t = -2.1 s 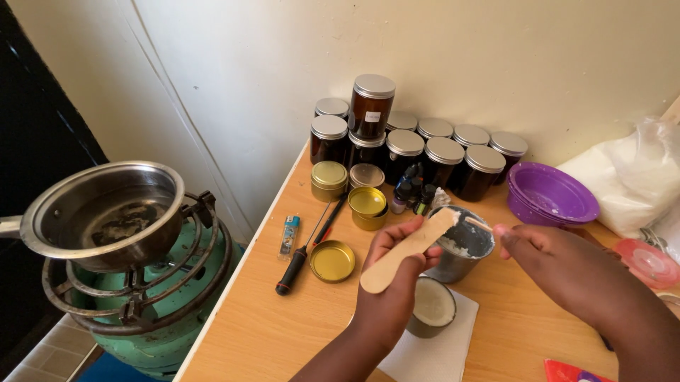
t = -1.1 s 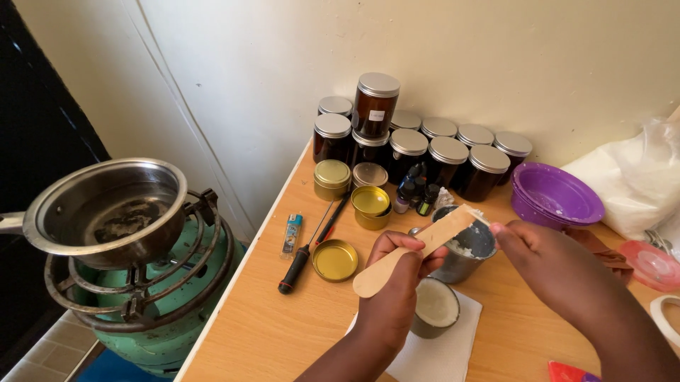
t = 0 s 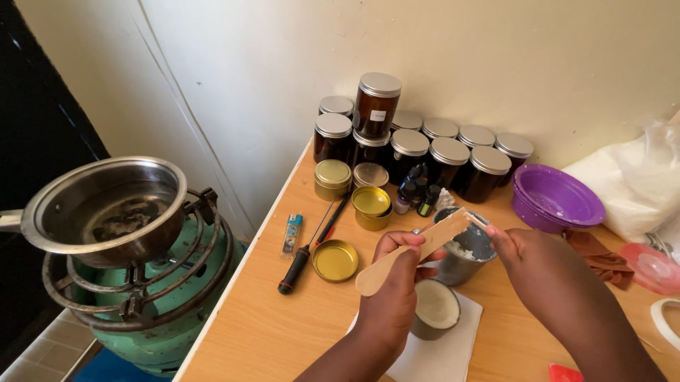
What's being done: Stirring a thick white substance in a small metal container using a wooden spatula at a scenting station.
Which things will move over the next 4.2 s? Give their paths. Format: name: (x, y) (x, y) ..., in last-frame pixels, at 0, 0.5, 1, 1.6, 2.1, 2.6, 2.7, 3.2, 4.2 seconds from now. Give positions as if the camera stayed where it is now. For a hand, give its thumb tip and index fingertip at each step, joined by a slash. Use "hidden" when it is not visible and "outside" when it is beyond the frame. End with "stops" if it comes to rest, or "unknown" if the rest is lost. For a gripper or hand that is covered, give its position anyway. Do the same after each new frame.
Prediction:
wooden spatula: (479, 223) (469, 226) (459, 232) (470, 230) (474, 219) (484, 213) (488, 220) (456, 232) (464, 225)
left hand: (415, 247)/(420, 244) (395, 235)/(416, 223) (393, 234)/(413, 221) (399, 236)/(418, 225) (403, 237)/(422, 224) (408, 236)/(426, 222) (405, 234)/(422, 221) (393, 233)/(412, 220) (394, 235)/(411, 224)
right hand: (491, 227)/(515, 272) (482, 229)/(495, 273) (474, 235)/(489, 278) (482, 233)/(491, 270) (481, 227)/(488, 267) (499, 223)/(509, 267) (499, 226)/(506, 262) (469, 239)/(473, 263) (473, 233)/(481, 264)

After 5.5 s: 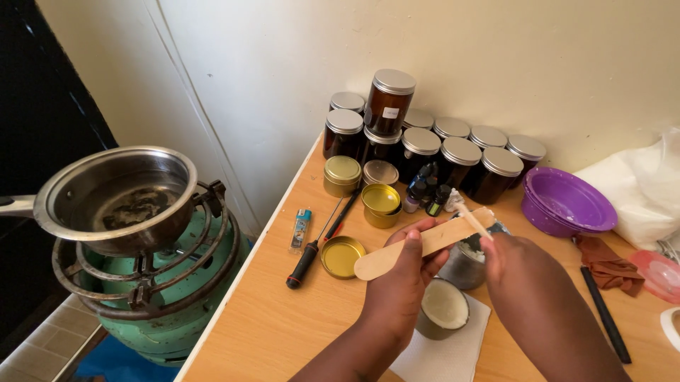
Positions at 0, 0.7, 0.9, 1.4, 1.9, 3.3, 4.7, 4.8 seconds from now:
wooden spatula: (424, 243) (445, 258) (444, 262) (439, 256) (425, 249) (429, 243) (544, 215) (542, 217)
wooden spatula: (476, 224) (552, 279) (552, 283) (571, 278) (526, 239) (578, 200) stops
left hand: (412, 231)/(430, 223) (450, 249)/(465, 238) (454, 252)/(470, 242) (447, 245)/(463, 238) (427, 235)/(446, 231) (432, 235)/(447, 226) (452, 253)/(444, 248) (450, 251)/(446, 250)
right hand: (489, 246)/(493, 258) (530, 221)/(527, 259) (522, 227)/(515, 260) (544, 237)/(537, 268) (524, 252)/(522, 241) (552, 181)/(573, 175) (544, 202)/(543, 222) (539, 206)/(540, 220)

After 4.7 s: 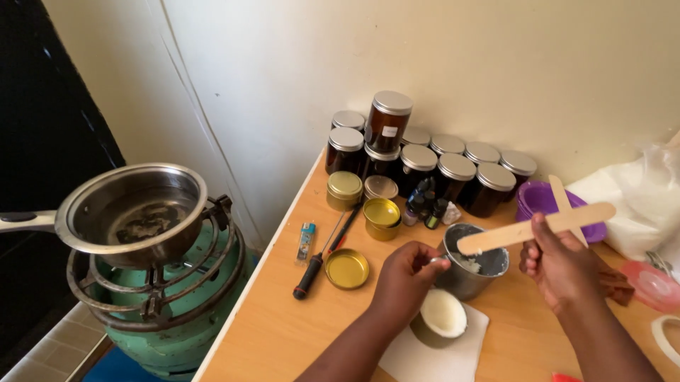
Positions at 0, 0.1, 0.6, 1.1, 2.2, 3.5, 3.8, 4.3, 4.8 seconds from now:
wooden spatula: (535, 228) (534, 230) (546, 232) (553, 233) (536, 244) (547, 280) (539, 289) (537, 291) (528, 284)
left hand: (450, 265)/(442, 261) (447, 263)/(444, 262) (441, 260)/(444, 252) (439, 259)/(445, 252) (439, 258)/(443, 253) (473, 355)/(422, 285) (459, 352)/(432, 292) (448, 360)/(440, 295) (447, 366)/(441, 302)
right hand: (535, 216)/(535, 235) (531, 219)/(532, 233) (547, 220)/(536, 224) (551, 223)/(546, 229) (540, 233)/(526, 239) (558, 269)/(533, 260) (564, 280)/(534, 276) (555, 282)/(522, 280) (540, 283)/(518, 280)

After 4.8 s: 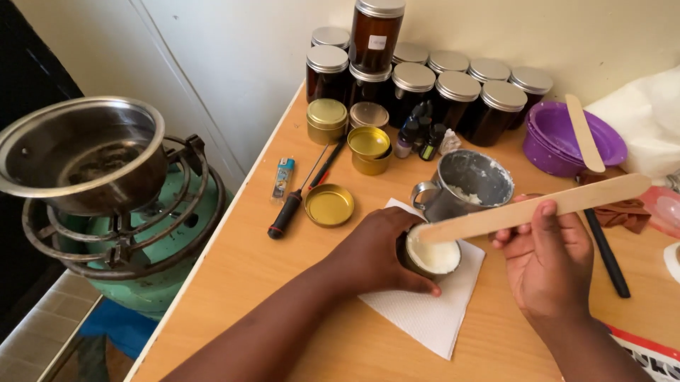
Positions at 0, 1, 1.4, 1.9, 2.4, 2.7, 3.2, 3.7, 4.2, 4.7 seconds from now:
wooden spatula: (533, 209) (522, 218) (526, 220) (562, 230) (566, 256) (562, 233) (548, 214) (525, 207) (546, 212) (582, 241)
left hand: (436, 300)/(432, 234) (446, 296)/(432, 236) (450, 303)/(434, 247) (444, 304)/(438, 238) (441, 304)/(437, 238) (440, 305)/(440, 239) (439, 305)/(438, 237) (440, 305)/(439, 242) (426, 299)/(434, 222) (438, 307)/(438, 226)
right hand: (548, 205)/(521, 206) (508, 220)/(488, 214) (512, 223)/(491, 220) (536, 229)/(518, 227) (524, 243)/(507, 236) (526, 227)/(509, 226) (518, 215)/(504, 214) (504, 210)/(487, 213) (531, 211)/(515, 213) (547, 233)/(533, 231)

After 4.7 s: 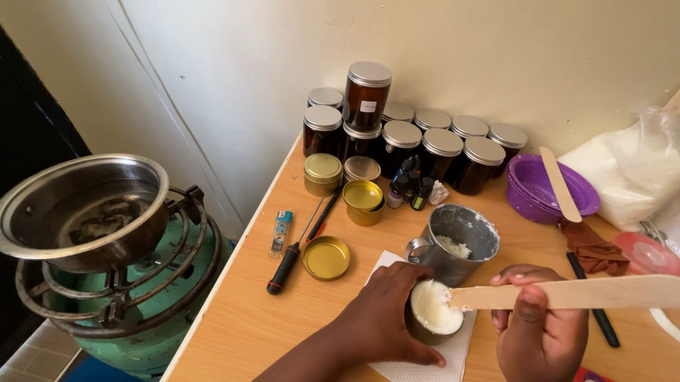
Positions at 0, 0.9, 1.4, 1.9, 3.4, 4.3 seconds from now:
wooden spatula: (563, 295) (542, 290) (517, 267) (543, 275) (539, 269) (555, 276)
left hand: (435, 362)/(431, 276) (433, 359)/(431, 284) (431, 359)/(431, 285) (422, 354)/(432, 275) (433, 357)/(436, 286) (432, 356)/(433, 284)
right hand: (531, 288)/(519, 284) (508, 285)/(495, 281) (493, 269)/(477, 270) (514, 282)/(498, 280) (515, 266)/(527, 252) (535, 282)/(528, 264)

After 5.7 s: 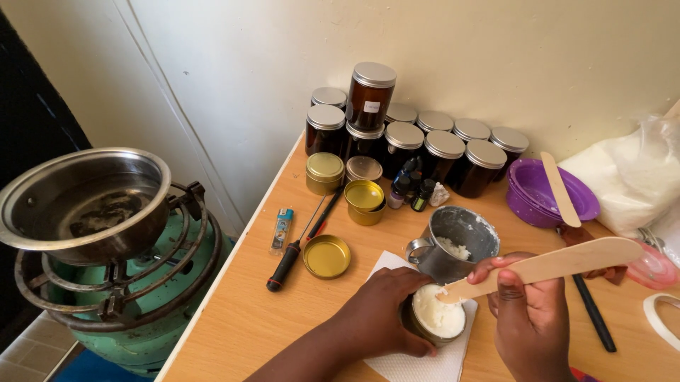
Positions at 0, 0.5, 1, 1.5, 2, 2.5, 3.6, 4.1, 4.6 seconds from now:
wooden spatula: (540, 268) (534, 265) (514, 262) (512, 257) (524, 271) (569, 307) (564, 288) (557, 277) (554, 270)
right hand: (506, 274)/(499, 266) (499, 274)/(493, 265) (488, 271)/(479, 265) (489, 265)/(478, 262) (496, 279)/(484, 272) (529, 297)/(524, 290) (536, 281)/(529, 274) (519, 277)/(516, 271) (518, 272)/(512, 268)

